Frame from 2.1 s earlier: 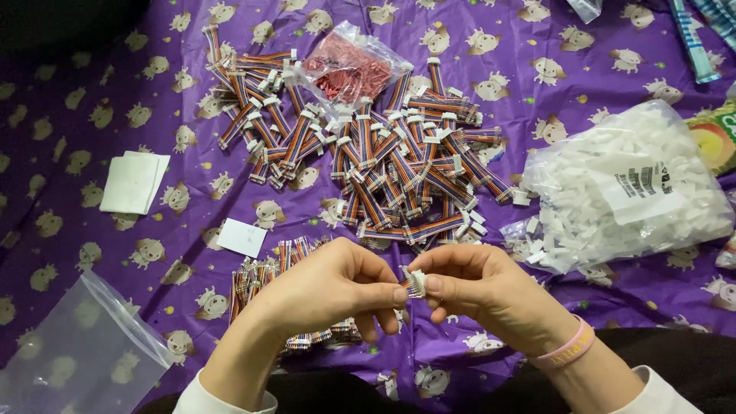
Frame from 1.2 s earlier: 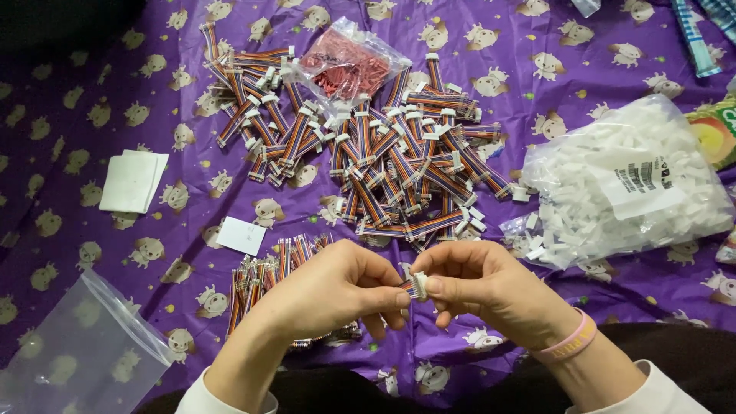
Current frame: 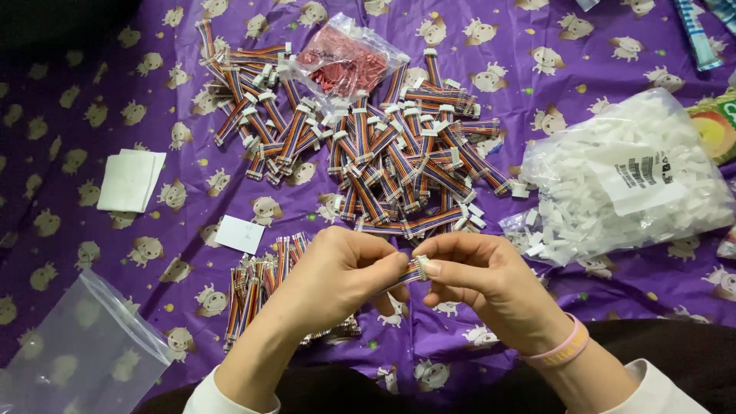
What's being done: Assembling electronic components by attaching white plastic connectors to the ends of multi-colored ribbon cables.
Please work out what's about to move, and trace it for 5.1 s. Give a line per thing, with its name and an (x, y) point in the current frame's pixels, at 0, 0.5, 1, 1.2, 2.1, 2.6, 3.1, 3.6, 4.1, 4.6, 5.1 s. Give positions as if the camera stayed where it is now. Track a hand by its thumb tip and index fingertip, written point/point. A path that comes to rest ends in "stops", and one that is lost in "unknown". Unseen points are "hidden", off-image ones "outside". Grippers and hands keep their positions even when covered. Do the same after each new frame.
handful of white connectors: hidden hidden hidden hidden hidden hidden hidden hidden hidden (462, 216) (508, 207)
left hand: (403, 265)/(403, 298) (405, 270)/(403, 298) (403, 273)/(394, 294) (406, 272)/(398, 293) (397, 230)/(385, 181) (423, 276)/(429, 252) (435, 245)/(429, 193) (452, 264)/(454, 238) (316, 235)/(300, 241) (291, 288)/(277, 283) (348, 269)/(369, 265)
right hand: (432, 269)/(418, 257) (430, 266)/(418, 250) (424, 274)/(414, 259) (425, 272)/(416, 256) (477, 228)/(488, 202) (464, 231)/(485, 207) (522, 215)/(518, 186) (489, 227)/(493, 219) (471, 252)/(477, 230) (455, 228)/(456, 226) (498, 171)/(474, 182)

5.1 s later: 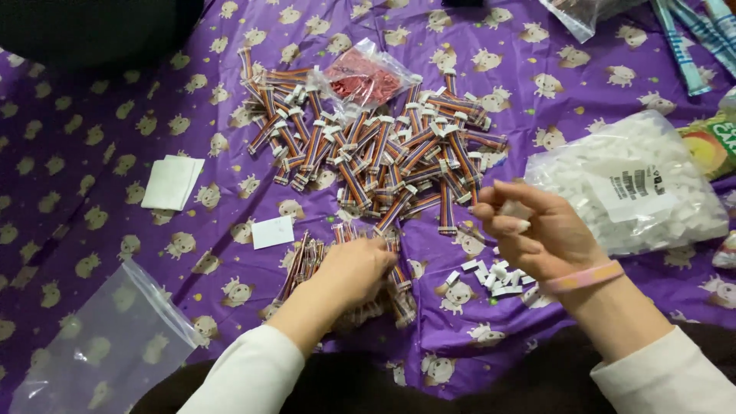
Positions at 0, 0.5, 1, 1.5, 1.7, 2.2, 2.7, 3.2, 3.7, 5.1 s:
multi-colored ribbon cable: hidden hidden hidden (396, 270) (395, 264) (399, 262) (404, 255) (415, 251) (415, 252) (422, 207)
handful of white connectors: (514, 212) (465, 276) hidden hidden hidden hidden hidden hidden hidden hidden
left hand: (369, 267)/(388, 266) (364, 280)/(383, 276) (393, 292)/(406, 287) (398, 288)/(398, 276) (383, 276)/(393, 264) (376, 276)/(386, 261) (379, 275)/(393, 263) (382, 272)/(390, 262) (394, 273)/(390, 260) (439, 230)/(452, 227)
right hand: (505, 181)/(484, 189) (430, 256)/(429, 277) (402, 283)/(401, 295) (411, 272)/(407, 273) (416, 260)/(416, 270) (425, 261)/(420, 268) (433, 258)/(427, 258) (438, 247)/(431, 248) (436, 252)/(421, 243) (434, 244)/(427, 271)

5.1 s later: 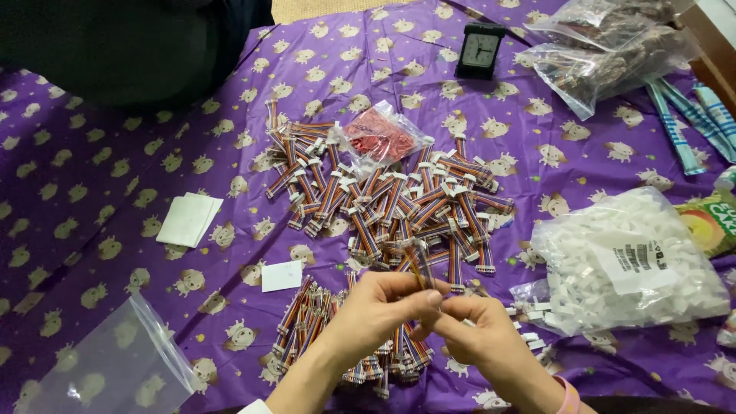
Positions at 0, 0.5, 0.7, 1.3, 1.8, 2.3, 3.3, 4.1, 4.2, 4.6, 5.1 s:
multi-colored ribbon cable: (420, 273) (414, 284) (418, 286) (422, 343) (423, 344) (419, 344) (421, 301) (446, 331) (444, 336) (435, 335) (435, 335)
white plastic connector: hidden hidden hidden hidden hidden hidden (463, 309) (445, 321) (447, 321) (447, 326) (446, 326)
handful of white connectors: hidden hidden hidden hidden hidden hidden (479, 321) (474, 346) (479, 341) (478, 344) (475, 338)
left hand: (437, 299)/(449, 295) (423, 286)/(439, 285) (427, 286)/(442, 286) (444, 321)/(458, 329) (448, 325)/(456, 335) (441, 325)/(454, 328) (425, 302)/(433, 310) (441, 335)/(450, 348) (436, 343)/(439, 355) (430, 342)/(430, 356) (426, 341)/(425, 358)
right hand: (430, 310)/(423, 337) (428, 325)/(422, 343) (423, 328)/(422, 357) (444, 301)/(435, 309) (448, 306)/(439, 309) (446, 304)/(437, 311) (468, 307)/(443, 275) (452, 328)/(436, 322) (458, 323)/(442, 316) (458, 328)/(441, 318) (459, 331)/(440, 321)

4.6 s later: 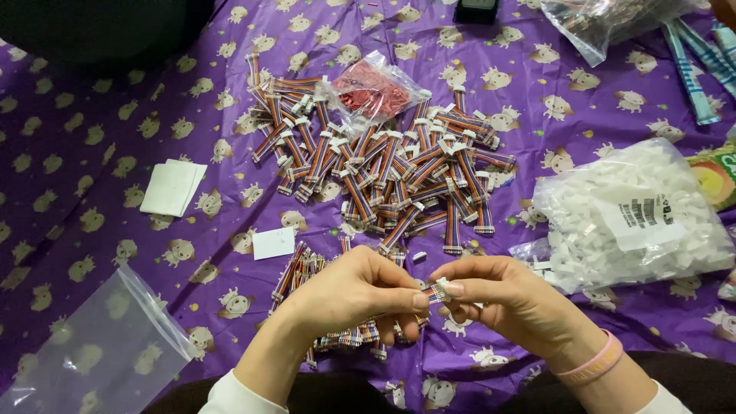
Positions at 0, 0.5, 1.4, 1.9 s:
white plastic connector: (444, 286) (442, 287) (432, 295) (429, 290)
handful of white connectors: (475, 304) (472, 298) (467, 287) (468, 290)
right hand: (455, 288)/(438, 279) (455, 291)/(437, 282) (441, 302)/(430, 289) (434, 299)/(425, 292)

